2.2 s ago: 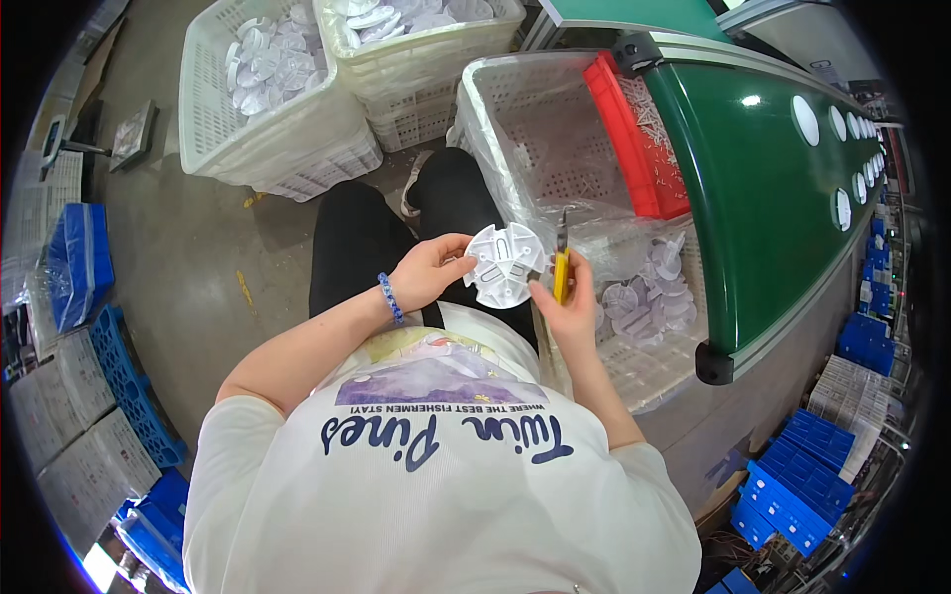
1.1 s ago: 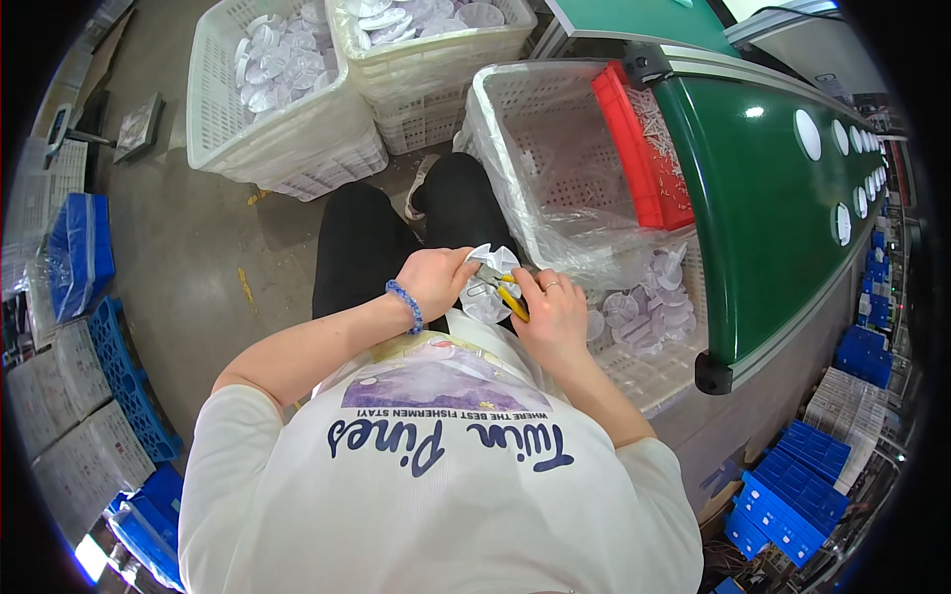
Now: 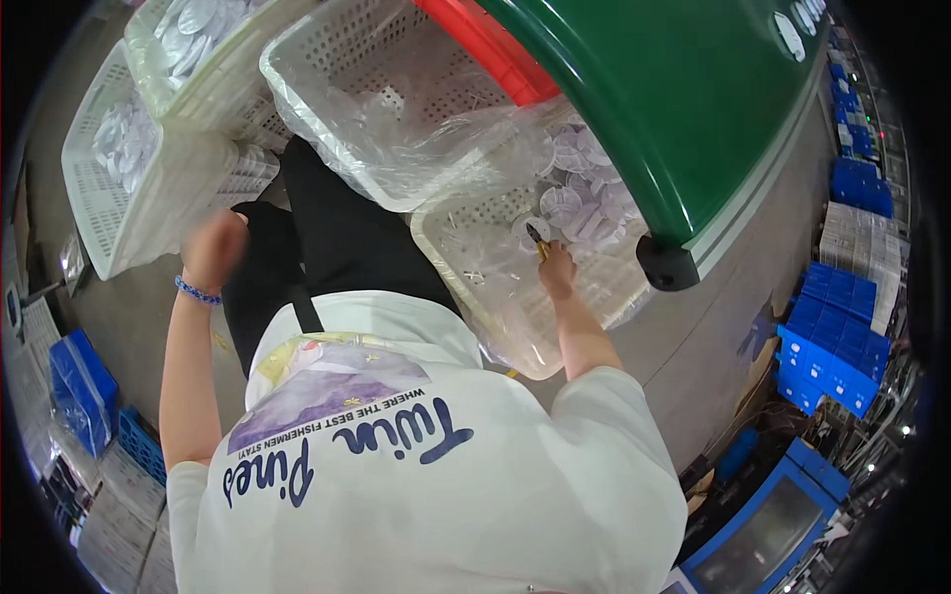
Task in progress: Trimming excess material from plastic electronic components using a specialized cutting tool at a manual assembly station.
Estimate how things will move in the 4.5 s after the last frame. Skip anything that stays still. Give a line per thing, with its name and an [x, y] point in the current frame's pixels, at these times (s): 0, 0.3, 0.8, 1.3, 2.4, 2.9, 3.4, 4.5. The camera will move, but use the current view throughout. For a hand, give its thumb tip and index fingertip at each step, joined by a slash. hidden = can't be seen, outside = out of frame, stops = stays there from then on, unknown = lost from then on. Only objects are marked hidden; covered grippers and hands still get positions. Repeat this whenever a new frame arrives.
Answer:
yellow-handled cutting pliers: [541, 245] [522, 232] [517, 224] [540, 206] [361, 255] [355, 260] [388, 241] [539, 165]
white plastic disc: [532, 235] [534, 232] [536, 226] [540, 220] [349, 248] [346, 257] [328, 246] hidden
left hand: [227, 213]/[242, 223] [227, 222]/[246, 227] [233, 237]/[249, 242] [271, 227]/[287, 223] [328, 258]/[334, 231] [322, 255]/[328, 225] [293, 246]/[303, 255] [233, 228]/[245, 235]
right hand: [545, 261]/[549, 250] [524, 234]/[526, 218] [501, 233]/[515, 232] [517, 212]/[532, 209] [406, 273]/[352, 235] [399, 270]/[343, 244] [405, 265]/[382, 224] [534, 174]/[542, 158]

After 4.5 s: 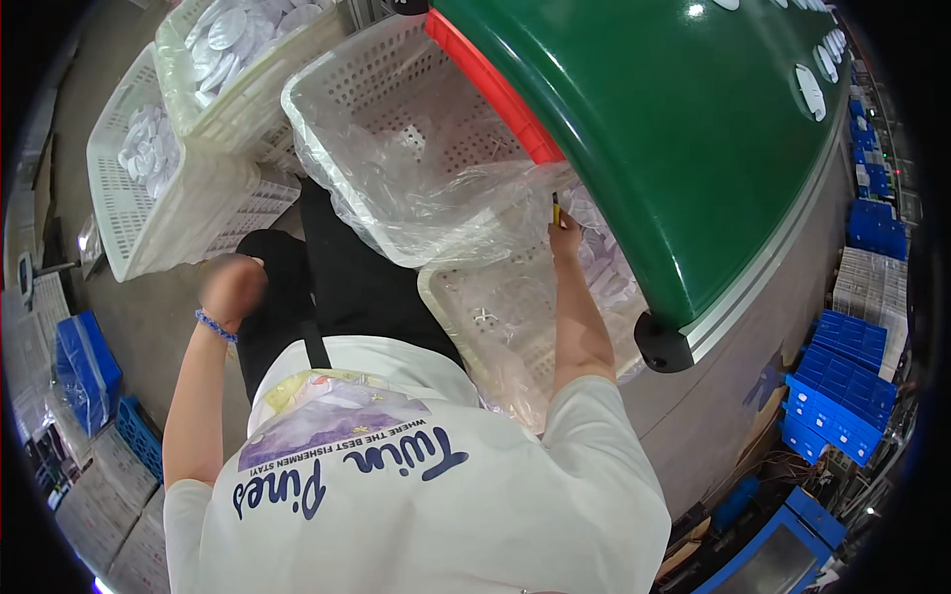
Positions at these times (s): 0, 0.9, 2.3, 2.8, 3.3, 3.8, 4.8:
yellow-handled cutting pliers: [556, 214] [430, 303] [353, 312] [365, 304] [389, 285] [616, 65] outside
white plastic disc: hidden [355, 308] [337, 315] [345, 306] [139, 171] hidden hidden
left hand: [247, 257]/[258, 265] [333, 305]/[343, 278] [316, 292]/[324, 285] [319, 281]/[326, 274] [137, 206]/[150, 196] [236, 261]/[235, 258] [268, 266]/[282, 264]
right hand: [550, 224]/[559, 207] [424, 333]/[419, 279] [379, 325]/[358, 295] [381, 326]/[369, 294] [395, 309]/[390, 272] [599, 100]/[623, 57] outside

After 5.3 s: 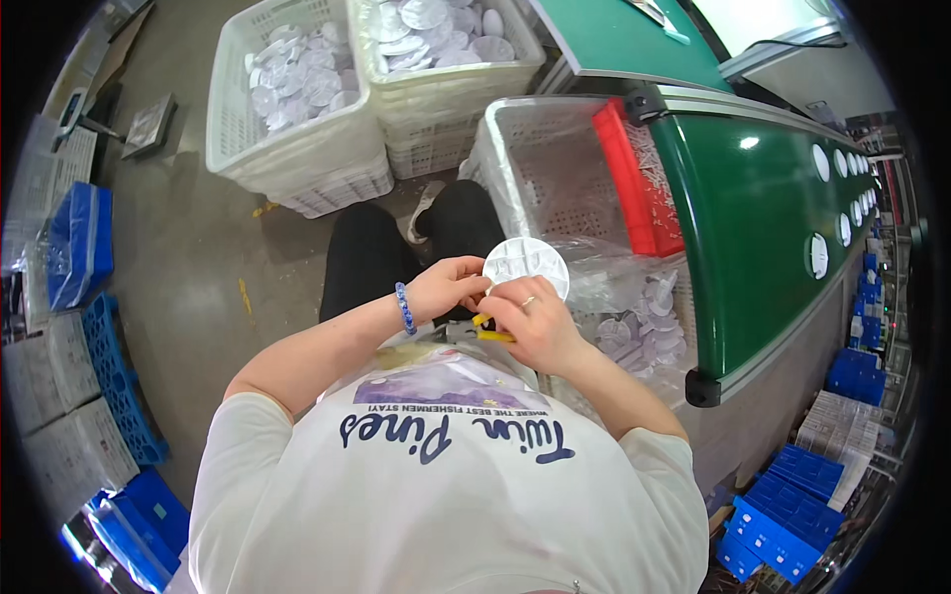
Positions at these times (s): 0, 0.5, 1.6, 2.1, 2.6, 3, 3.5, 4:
yellow-handled cutting pliers: [490, 328] [505, 285] [519, 291] [730, 261] [807, 242] [719, 231] [554, 250] [513, 288]
white plastic disc: [526, 273] [486, 284] [466, 276] hidden hidden hidden hidden hidden
white plastic disc: [819, 255] [819, 255] [819, 255] [819, 255] [817, 251] [704, 248] [514, 296] [501, 290]
left hand: [490, 285]/[501, 277] [458, 292]/[468, 264] [443, 263]/[438, 275] [430, 163]/[429, 179] [346, 237]/[355, 247] [514, 210]/[526, 219] [489, 279]/[491, 278] [476, 291]/[486, 259]
right hand: [500, 326]/[488, 307] [537, 320]/[522, 270] [535, 323]/[526, 279] [725, 279]/[742, 256] [807, 260]/[815, 254] [710, 252]/[714, 213] [557, 284]/[560, 240] [544, 313]/[531, 273]

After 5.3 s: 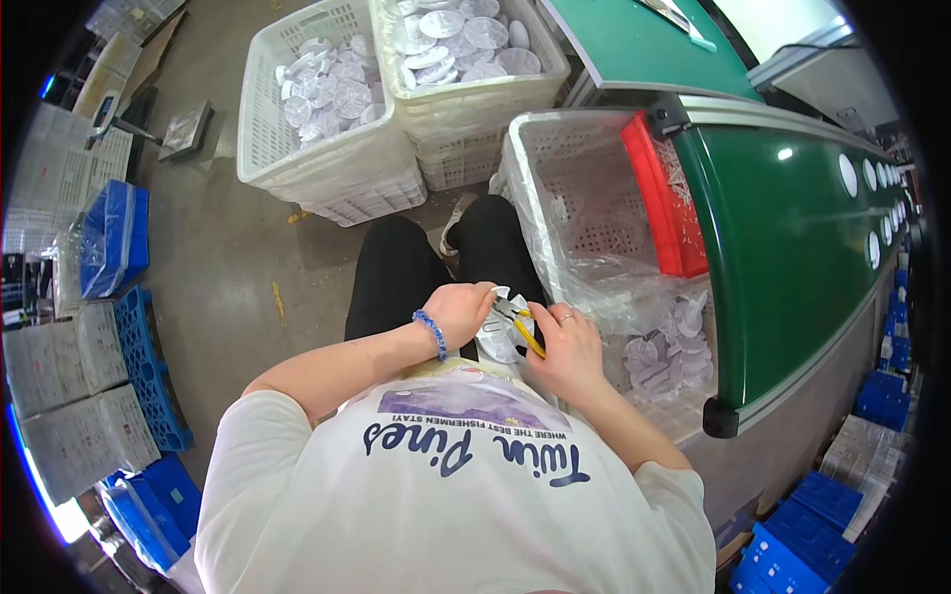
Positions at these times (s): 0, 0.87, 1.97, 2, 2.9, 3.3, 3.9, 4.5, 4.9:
yellow-handled cutting pliers: [520, 322] [501, 312] [641, 366] [641, 364] [634, 376] [609, 395] [614, 378] [599, 358] [591, 347]
white plastic disc: [504, 325] [491, 310] hidden hidden hidden hidden hidden hidden hidden
left hand: [493, 298]/[493, 294] [476, 279]/[470, 282] [379, 201]/[389, 206] [382, 206]/[390, 213] [432, 245]/[438, 251] [564, 269]/[566, 274] [584, 340]/[589, 339] [451, 297]/[461, 296] [471, 293]/[479, 293]
right hand: [540, 347]/[537, 310] [511, 336]/[514, 307] [632, 375]/[644, 365] [634, 374]/[646, 364] [629, 373]/[633, 370] [607, 397]/[606, 388] [599, 387]/[602, 372] [585, 320]/[593, 311] [571, 345]/[580, 343]

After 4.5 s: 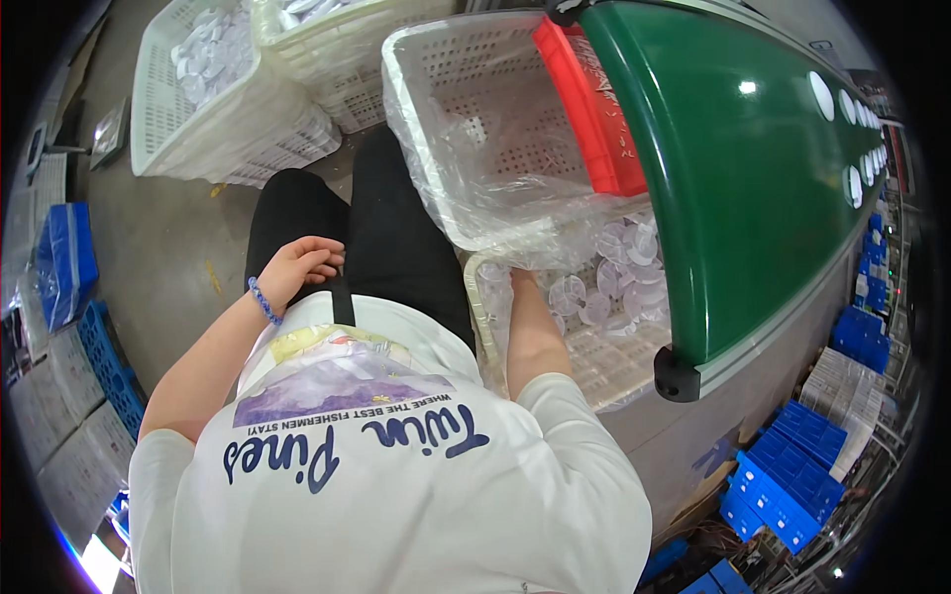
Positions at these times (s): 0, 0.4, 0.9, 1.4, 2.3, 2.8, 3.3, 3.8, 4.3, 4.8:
yellow-handled cutting pliers: [523, 288] [514, 277] [496, 304] [420, 266] [410, 270] [405, 275] [473, 258] [536, 311] [536, 301] [571, 308]
white plastic disc: hidden [488, 280] [474, 263] [407, 256] [392, 266] [392, 265] [302, 134] hidden hidden hidden
left hand: [326, 251]/[339, 248] [347, 243]/[359, 240] [442, 301]/[456, 234] [385, 267]/[392, 215] [375, 246]/[383, 225] [369, 251]/[379, 224] [268, 153]/[279, 148] [275, 172]/[288, 171] [290, 199]/[302, 199] [428, 269]/[440, 252]
right hand: [509, 247]/[517, 237] [491, 277]/[503, 274] [492, 298]/[487, 277] [454, 297]/[436, 245] [430, 291]/[419, 255] [427, 293]/[414, 253] [458, 274]/[470, 232] [533, 321]/[543, 309] [512, 318]/[546, 314] [549, 306]/[577, 294]

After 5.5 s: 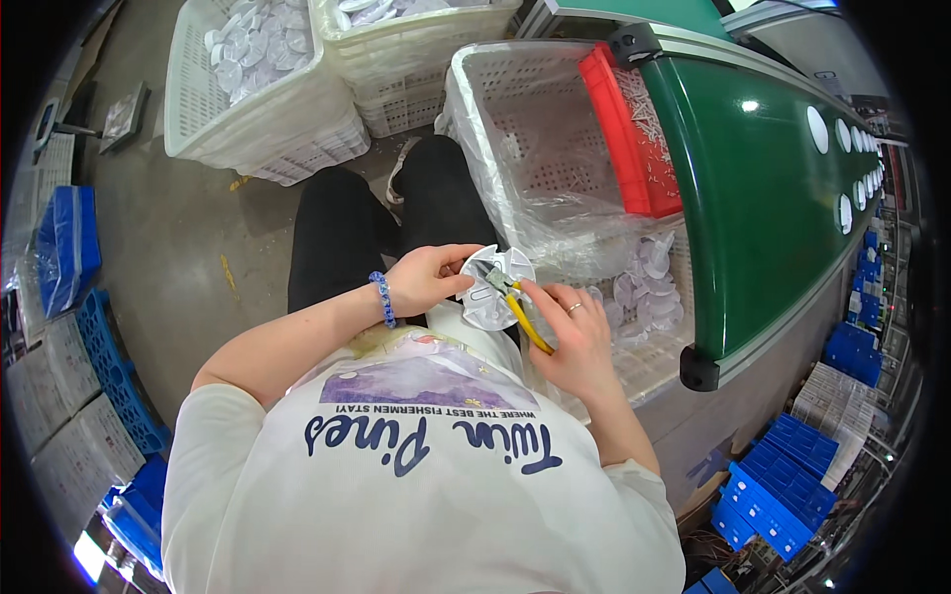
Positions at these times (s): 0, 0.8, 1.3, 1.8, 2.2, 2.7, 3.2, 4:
yellow-handled cutting pliers: [513, 298] [493, 291] [604, 289] [585, 308] [589, 301] [588, 303] [600, 303] [533, 287]
white plastic disc: [590, 303] [590, 303] [590, 303] [590, 303] [593, 291] hidden hidden [485, 279]
left hand: [472, 284]/[484, 252] [462, 258]/[466, 251] [281, 81]/[297, 75] [339, 182]/[349, 182] [359, 184]/[370, 184] [353, 201]/[362, 204] [380, 201]/[389, 204] [473, 268]/[476, 262]
right hand: [547, 338]/[536, 285] [524, 324]/[505, 281] [583, 302]/[604, 283] [572, 315]/[582, 308] [574, 303]/[581, 304] [584, 293]/[587, 297] [588, 301]/[594, 298] [522, 321]/[524, 283]

